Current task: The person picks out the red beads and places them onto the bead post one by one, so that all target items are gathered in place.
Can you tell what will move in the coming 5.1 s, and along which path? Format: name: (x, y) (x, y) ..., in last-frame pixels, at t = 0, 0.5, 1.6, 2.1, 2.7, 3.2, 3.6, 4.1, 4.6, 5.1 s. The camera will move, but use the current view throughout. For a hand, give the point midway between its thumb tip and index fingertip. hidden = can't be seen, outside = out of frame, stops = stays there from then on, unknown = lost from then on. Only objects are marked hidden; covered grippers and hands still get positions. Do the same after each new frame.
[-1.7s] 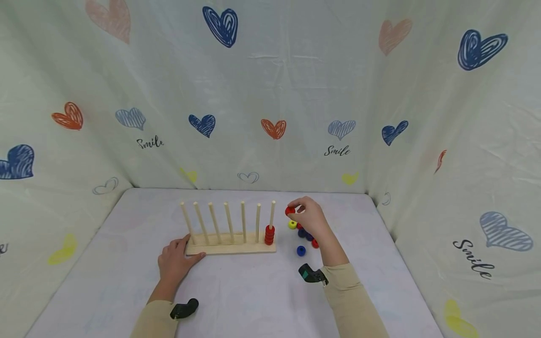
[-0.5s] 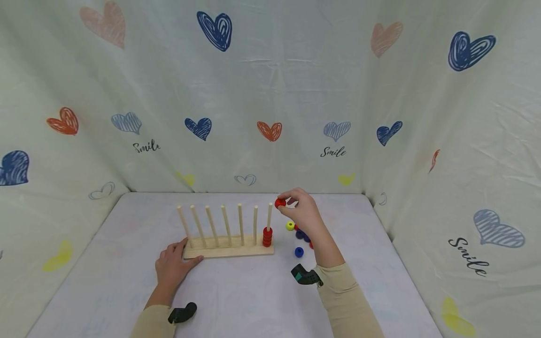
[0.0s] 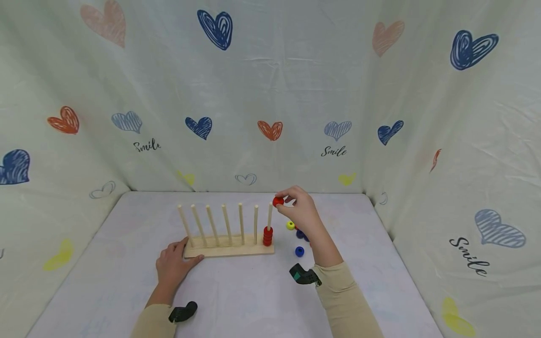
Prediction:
red bead: (278, 202) (274, 201) (272, 201) (271, 202) (271, 204) (270, 205) (271, 205) (271, 206) (269, 226) (269, 226)

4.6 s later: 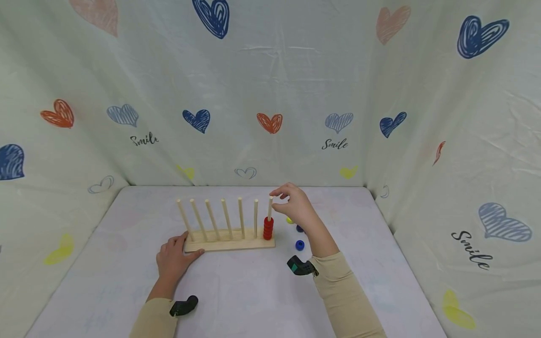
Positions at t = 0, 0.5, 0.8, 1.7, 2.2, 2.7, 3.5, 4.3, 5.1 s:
right hand: (268, 202) (275, 204) (279, 208) (290, 219) (296, 224) (299, 229) (304, 235) (308, 239) (311, 241)

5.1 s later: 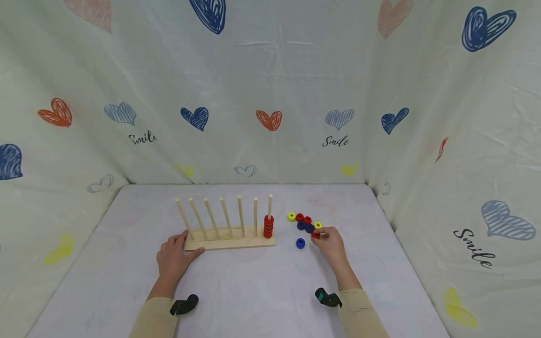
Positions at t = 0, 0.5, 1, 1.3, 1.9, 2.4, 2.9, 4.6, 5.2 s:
red bead: (315, 236) (315, 235) (316, 236) (316, 236) (315, 236) (314, 234) (311, 230) (300, 211) (293, 203)
right hand: (312, 239) (312, 240) (312, 240) (312, 240) (312, 239) (312, 239) (308, 234) (298, 214) (290, 205)

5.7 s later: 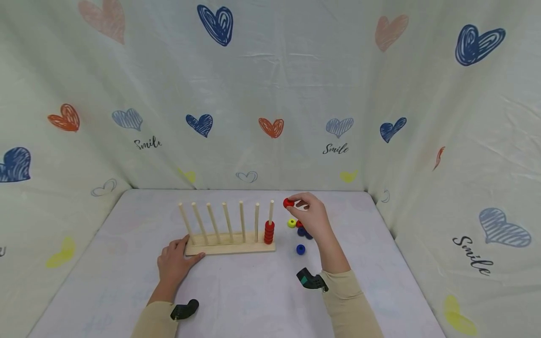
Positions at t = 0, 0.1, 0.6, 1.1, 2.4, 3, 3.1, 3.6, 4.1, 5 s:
red bead: (288, 203) (287, 202) (282, 200) (278, 198) (273, 198) (272, 200) (272, 200) (272, 201) (272, 202) (270, 220)
right hand: (285, 204) (284, 203) (279, 200) (275, 199) (269, 199) (268, 202) (268, 202) (268, 203) (268, 204) (273, 205)

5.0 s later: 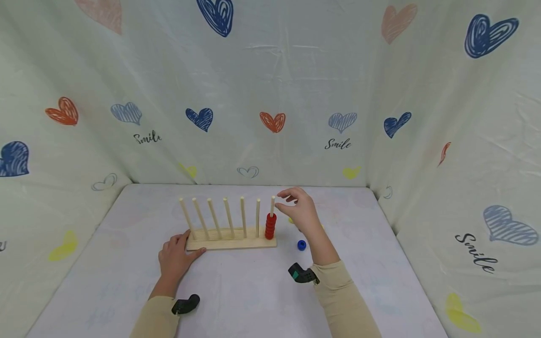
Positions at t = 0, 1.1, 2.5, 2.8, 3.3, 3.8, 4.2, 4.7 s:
right hand: (274, 201) (294, 209) (307, 218) (308, 220) (308, 225) stops

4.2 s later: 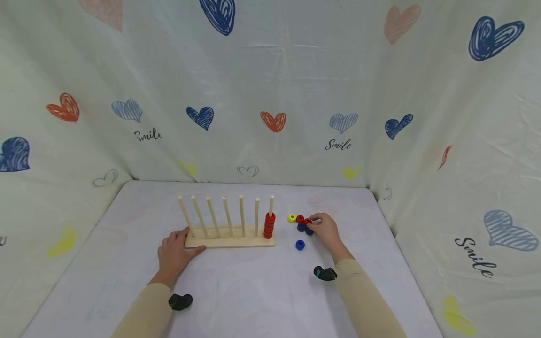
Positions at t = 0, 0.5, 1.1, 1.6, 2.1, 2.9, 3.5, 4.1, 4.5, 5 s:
red bead: (308, 222) (308, 221) (308, 221) (308, 220) (308, 218) (303, 213) (297, 208) (292, 202) (286, 198) (281, 195)
right hand: (306, 224) (306, 225) (305, 225) (305, 224) (305, 221) (300, 214) (294, 209) (288, 203) (284, 199) (279, 196)

